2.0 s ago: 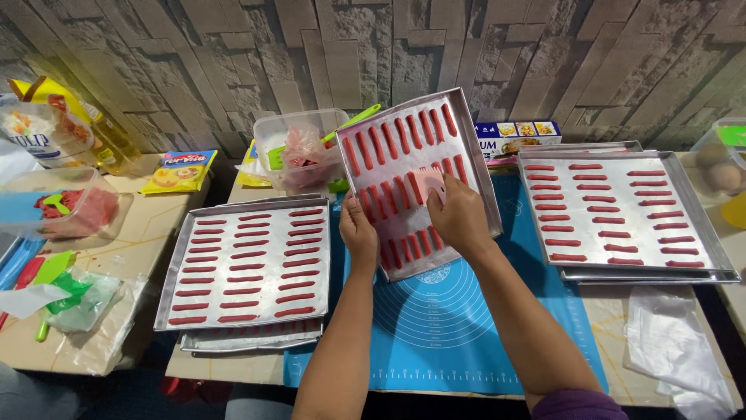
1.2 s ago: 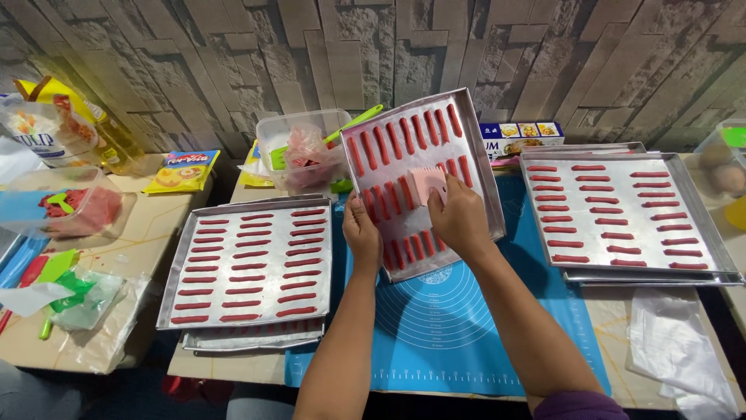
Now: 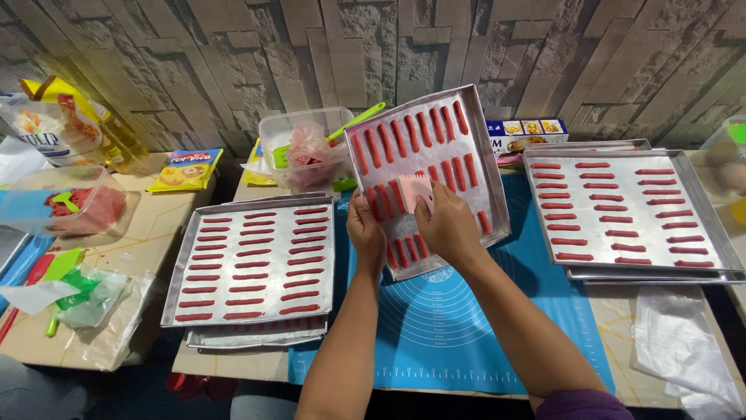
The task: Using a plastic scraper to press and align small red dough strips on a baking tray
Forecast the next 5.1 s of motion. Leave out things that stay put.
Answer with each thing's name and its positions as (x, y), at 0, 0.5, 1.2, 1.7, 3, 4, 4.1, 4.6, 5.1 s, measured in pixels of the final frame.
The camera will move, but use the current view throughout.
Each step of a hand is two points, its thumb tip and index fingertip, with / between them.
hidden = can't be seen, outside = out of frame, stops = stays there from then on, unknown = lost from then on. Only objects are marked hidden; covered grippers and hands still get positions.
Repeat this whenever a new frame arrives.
pink serrated plastic scraper: (416, 192) (417, 191) (413, 195) (409, 195) (402, 205) (394, 213) (393, 213) (410, 199) (397, 211)
right hand: (414, 201)/(426, 187) (417, 200)/(427, 186) (412, 205)/(419, 190) (409, 206)/(417, 190) (400, 213)/(408, 197) (390, 222)/(399, 202) (390, 222)/(398, 203) (408, 206)/(418, 189) (395, 218)/(402, 201)

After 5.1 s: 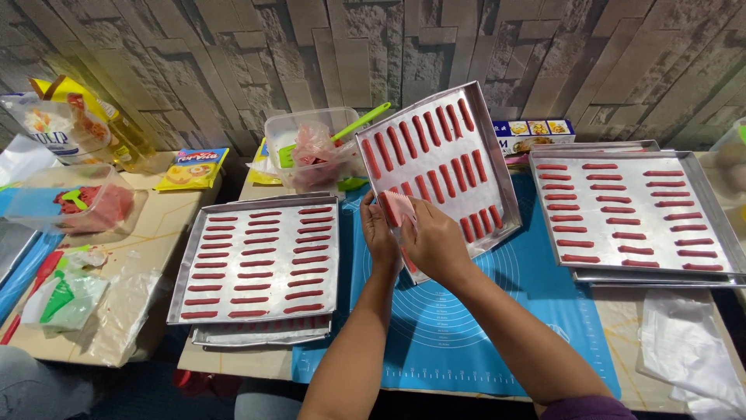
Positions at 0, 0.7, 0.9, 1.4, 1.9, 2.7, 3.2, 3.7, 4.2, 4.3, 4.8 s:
metal baking tray with red dough strips: (437, 182) (439, 202) (442, 205) (445, 206) (448, 209) stops
pink serrated plastic scraper: (401, 210) (542, 148) (549, 145) (535, 149) (533, 151) (519, 154) (522, 156) (519, 154) (512, 155) stops
left hand: (370, 208)/(381, 189) (366, 194)/(370, 182) (359, 196)/(378, 184) (361, 198)/(387, 200) (364, 201)/(390, 202) (365, 202)/(389, 201) (366, 199)/(391, 200) (368, 201)/(389, 200) (366, 203)/(386, 201) (367, 203)/(387, 202) (367, 200)/(391, 194)
right hand: (399, 217)/(406, 200) (543, 146)/(547, 153) (551, 144)/(556, 145) (531, 149)/(548, 139) (530, 148)/(546, 138) (512, 154)/(530, 145) (521, 152)/(533, 143) (516, 152)/(530, 140) (510, 153)/(523, 142) (509, 155)/(523, 142) (503, 158)/(520, 148)

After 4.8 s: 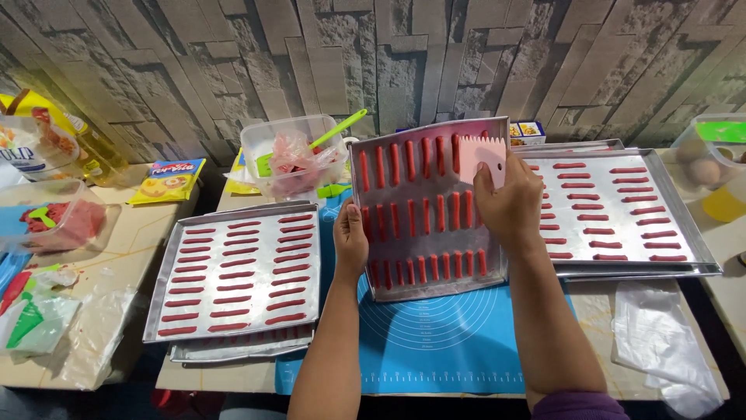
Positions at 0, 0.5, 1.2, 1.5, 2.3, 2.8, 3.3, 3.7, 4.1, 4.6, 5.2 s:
metal baking tray with red dough strips: (430, 212) (430, 213) (433, 214) (436, 214) (438, 215) (441, 216) (442, 216) (445, 217) stops
pink serrated plastic scraper: (481, 161) (477, 162) (466, 165) (472, 161) (460, 165) (451, 172) (453, 168) (450, 171) (443, 174) (439, 176) (430, 182)
left hand: (345, 207)/(369, 199) (347, 205)/(372, 199) (348, 206)/(375, 197) (350, 206)/(377, 197) (353, 207)/(381, 198) (357, 207)/(384, 197) (360, 208)/(386, 200) (361, 209)/(389, 203) (364, 212)/(391, 204) stops
right hand: (476, 161)/(492, 151) (472, 161)/(484, 154) (461, 166)/(475, 156) (467, 165)/(484, 153) (454, 168)/(471, 156) (444, 177)/(462, 161) (448, 175)/(462, 162) (446, 176)/(458, 163) (435, 182)/(453, 166) (430, 184)/(442, 172) (424, 190)/(439, 173)

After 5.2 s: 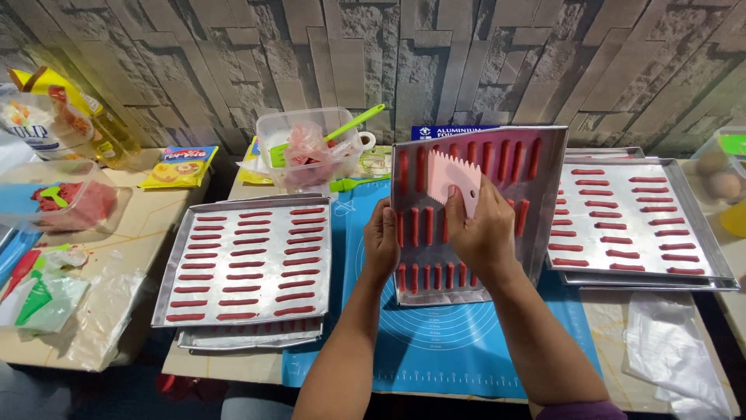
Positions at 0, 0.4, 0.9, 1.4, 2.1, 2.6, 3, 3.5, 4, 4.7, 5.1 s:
metal baking tray with red dough strips: (470, 219) (470, 219) (470, 219) (478, 218) (440, 207) (446, 208) (447, 209) (451, 210) (454, 211) (458, 213) (460, 214)
pink serrated plastic scraper: (453, 181) (450, 181) (445, 185) (435, 182) (493, 161) (484, 171) (492, 170) (478, 173) (462, 182) (442, 186) (426, 191)
left hand: (386, 208)/(413, 203) (386, 209)/(414, 204) (388, 209)/(414, 205) (395, 208)/(421, 204) (360, 198)/(380, 194) (371, 200)/(388, 198) (370, 205)/(378, 190) (376, 200)/(392, 189) (377, 203)/(397, 193) (379, 203)/(400, 191) (385, 204)/(402, 191)
right hand: (447, 189)/(463, 173) (443, 189)/(459, 174) (435, 193)/(452, 177) (426, 192)/(441, 173) (509, 165)/(507, 161) (503, 172)/(488, 172) (528, 170)/(499, 169) (513, 171)/(482, 170) (490, 181)/(464, 176) (480, 188)/(445, 184) (463, 194)/(432, 190)

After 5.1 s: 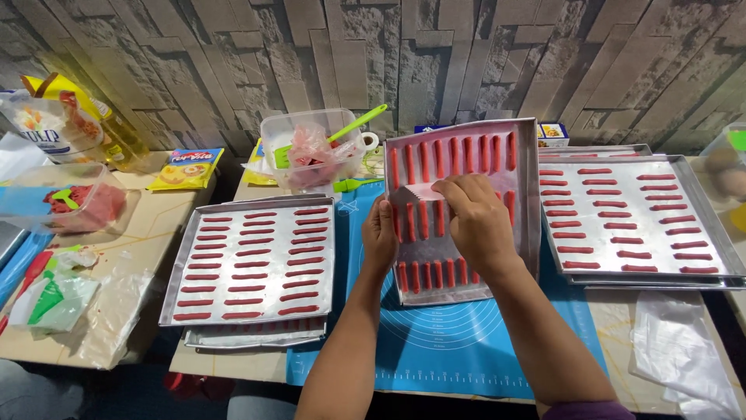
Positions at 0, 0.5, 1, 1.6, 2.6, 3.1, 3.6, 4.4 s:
metal baking tray with red dough strips: (460, 213) (466, 214) (447, 214) (442, 213) (435, 211) (397, 169) (416, 171) (642, 199)
pink serrated plastic scraper: (424, 191) (415, 199) (461, 173) (473, 193) (477, 240) (482, 305) stops
left hand: (385, 205)/(402, 191) (388, 206)/(408, 192) (371, 198)/(392, 196) (368, 202)/(384, 206) (364, 199)/(381, 211) (314, 199)/(343, 201) (335, 190)/(340, 184) (354, 201)/(372, 188)
right hand: (462, 193)/(431, 190) (443, 203)/(421, 199) (479, 180)/(467, 175) (505, 193)/(478, 187) (489, 225)/(491, 201) (467, 269)/(464, 268) (478, 232)/(474, 216) (693, 265)/(699, 267)

